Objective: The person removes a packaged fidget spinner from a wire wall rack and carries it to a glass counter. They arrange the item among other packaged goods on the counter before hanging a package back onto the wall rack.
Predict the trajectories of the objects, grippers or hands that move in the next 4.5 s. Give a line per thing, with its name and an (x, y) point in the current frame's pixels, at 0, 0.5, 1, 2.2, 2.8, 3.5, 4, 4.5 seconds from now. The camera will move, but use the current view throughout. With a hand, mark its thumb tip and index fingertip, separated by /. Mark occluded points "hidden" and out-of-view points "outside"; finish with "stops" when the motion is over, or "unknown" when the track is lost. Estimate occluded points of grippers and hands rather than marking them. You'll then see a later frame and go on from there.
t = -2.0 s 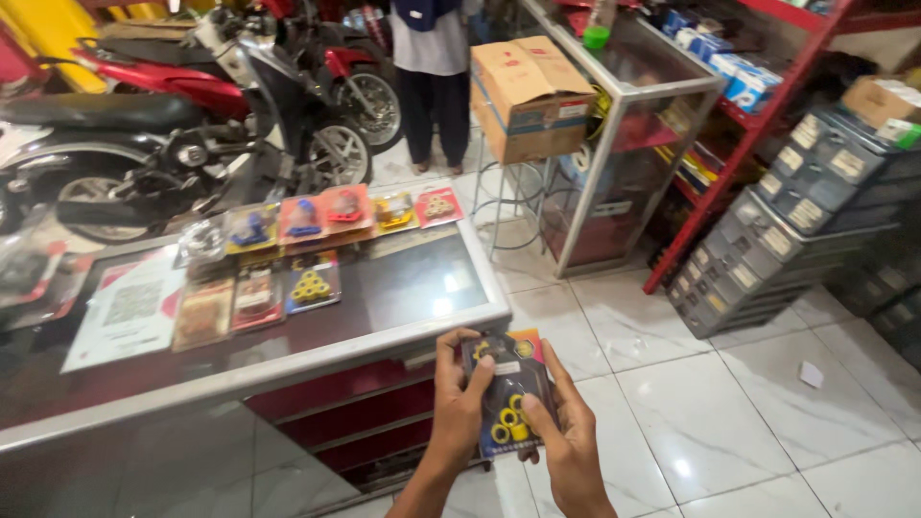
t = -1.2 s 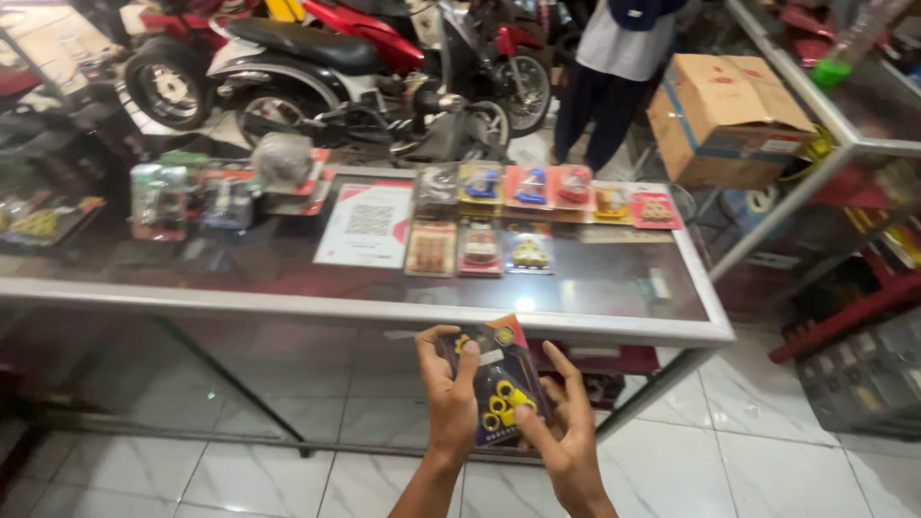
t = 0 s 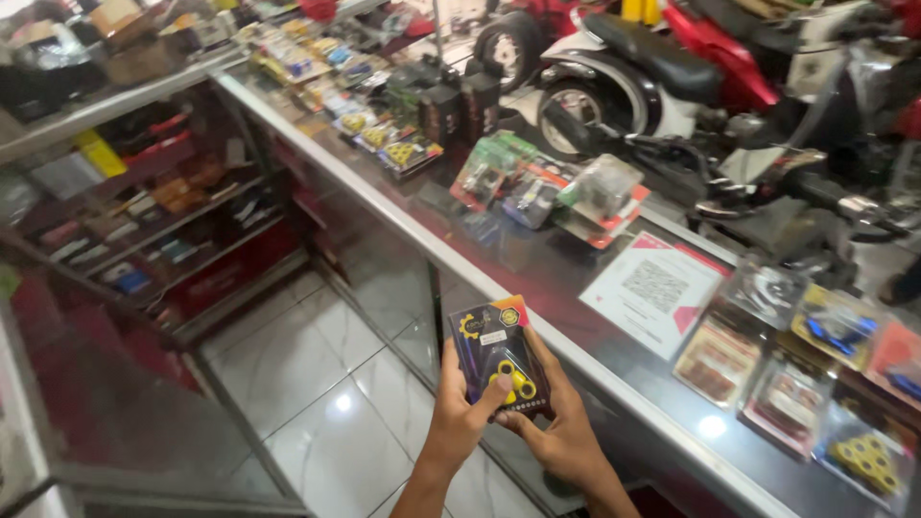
blister pack of yellow rollers: (498, 358) (451, 337) (385, 285) (274, 185) (313, 132) (329, 103) (338, 97) (357, 121)
left hand: (506, 375)/(486, 332) (452, 347)/(430, 307) (383, 307)/(380, 286) (267, 198)/(256, 172) (302, 139)/(300, 115) (309, 101)/(322, 84) (322, 84)/(336, 79) (356, 91)/(356, 100)
right hand: (500, 425)/(530, 332) (466, 367)/(479, 296) (393, 308)/(413, 254) (276, 201)/(302, 168) (314, 149)/(340, 121) (328, 122)/(362, 106) (336, 118)/(372, 104) (356, 145)/(382, 129)

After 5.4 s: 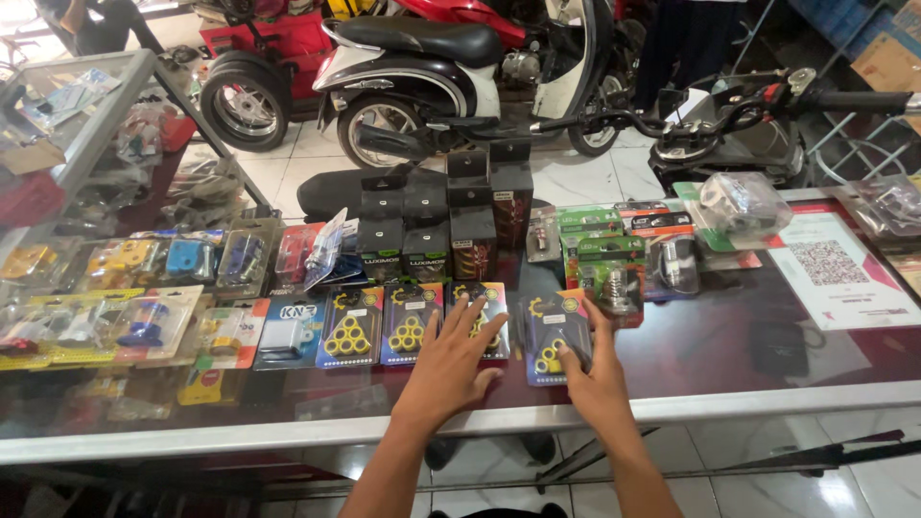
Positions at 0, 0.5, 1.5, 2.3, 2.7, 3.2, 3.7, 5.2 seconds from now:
blister pack of yellow rollers: (555, 338) (544, 332) (539, 316) (537, 314) (539, 312) (553, 317) stops
left hand: (497, 377)/(501, 314) (501, 360)/(499, 318) (502, 361)/(498, 317) (443, 359)/(435, 319) (433, 360)/(434, 323) (526, 319)/(525, 294) (545, 245)/(549, 234) (552, 239)/(542, 224)
right hand: (562, 347)/(585, 298) (546, 358)/(563, 315) (535, 348)/(532, 309) (494, 365)/(492, 319) (479, 364)/(465, 323) (621, 329)/(626, 290) (624, 326)/(618, 288) (754, 210)/(768, 183)

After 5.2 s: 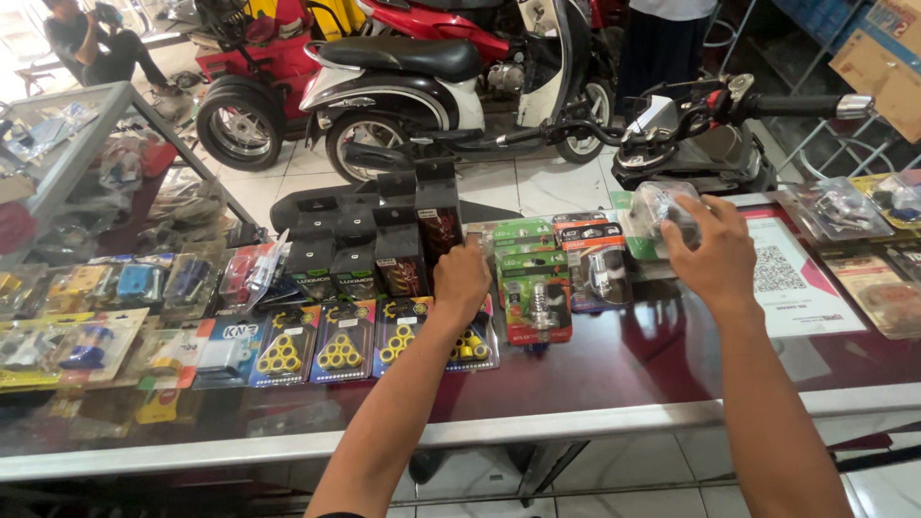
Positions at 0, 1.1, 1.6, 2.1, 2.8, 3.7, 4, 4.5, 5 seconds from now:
left hand: (481, 258)/(472, 243) (480, 256)/(471, 248) (480, 266)/(480, 248) (477, 279)/(475, 246) (555, 325)/(540, 278) (602, 394)/(604, 347) (663, 471)/(680, 424) outside outside
right hand: (666, 225)/(680, 198) (566, 256)/(579, 219) (521, 329)/(506, 281) (544, 310)/(548, 265) (640, 236)/(658, 200) (618, 382)/(631, 345) (674, 472)/(699, 430) outside outside

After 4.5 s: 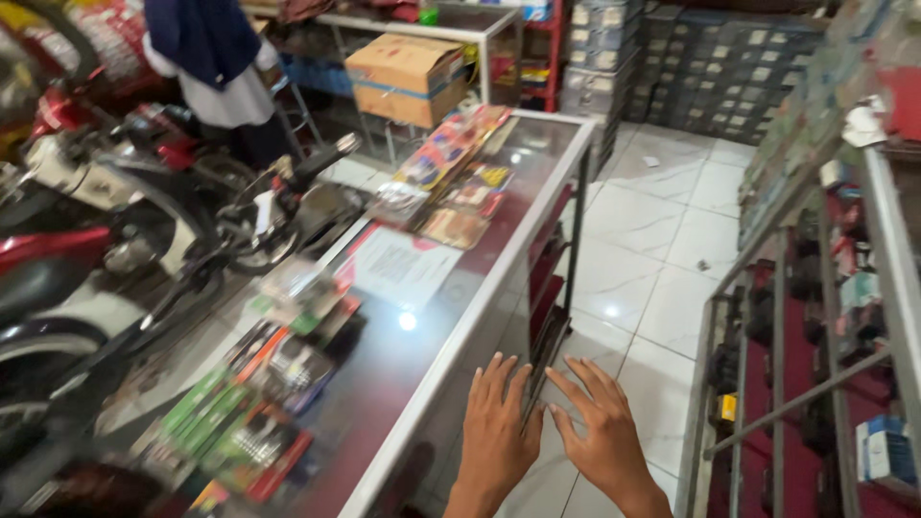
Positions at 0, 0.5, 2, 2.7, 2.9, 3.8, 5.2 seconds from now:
left hand: (537, 408)/(525, 368) (683, 332)/(673, 295) (793, 188)/(796, 162) (853, 120)/(856, 96) (863, 99)/(868, 73) (832, 28)/(840, 5) outside
right hand: (553, 408)/(551, 370) (714, 340)/(717, 307) (819, 182)/(831, 159) (863, 118)/(877, 94) (872, 104)/(886, 80) (849, 33)/(864, 12) outside

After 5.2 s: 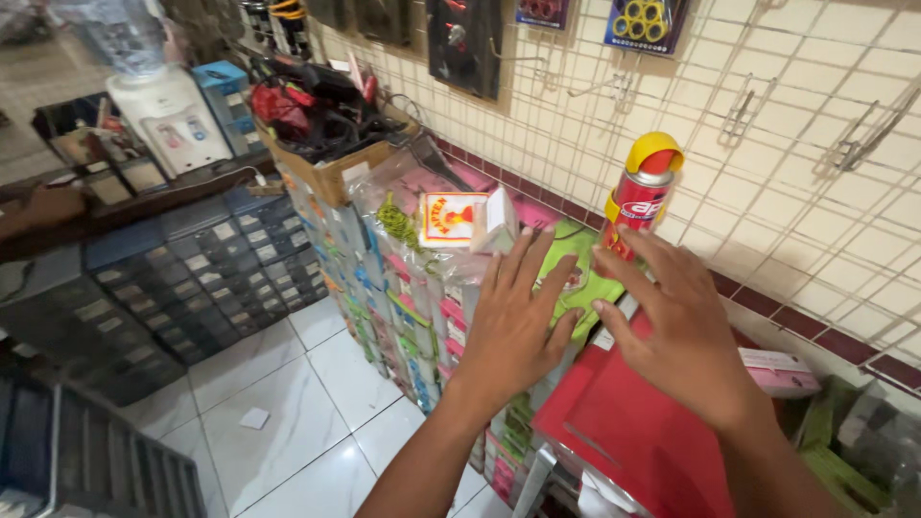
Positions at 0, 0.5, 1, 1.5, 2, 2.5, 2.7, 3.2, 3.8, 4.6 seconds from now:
blister pack of yellow rollers: (643, 17) (643, 17) (643, 17) (643, 17) (734, 39) (750, 36) (748, 34) (757, 21) (755, 25) (695, 87)
left hand: (575, 316)/(571, 258) (576, 214)/(580, 161) (578, 175)/(593, 119) (610, 152)/(629, 102) (719, 28)/(718, 13) outside outside outside outside (665, 91)/(671, 128)
right hand: (598, 311)/(597, 251) (604, 220)/(602, 167) (612, 176)/(622, 126) (647, 157)/(664, 109) (730, 86)/(806, 6) (777, 33)/(806, 14) (792, 29)/(795, 23) (800, 15)/(806, 0) outside (737, 82)/(751, 68)

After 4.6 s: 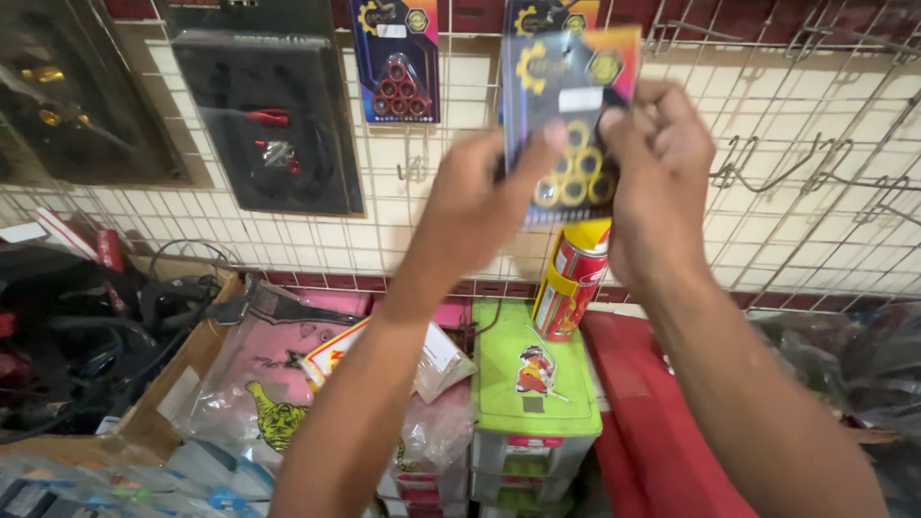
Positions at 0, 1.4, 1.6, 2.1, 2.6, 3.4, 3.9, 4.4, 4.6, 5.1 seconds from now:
blister pack of yellow rollers: (571, 127) outside outside hidden hidden hidden hidden hidden hidden hidden
left hand: (561, 144)/(558, 172) outside outside outside unknown
right hand: (607, 110)/(614, 93) outside outside outside unknown

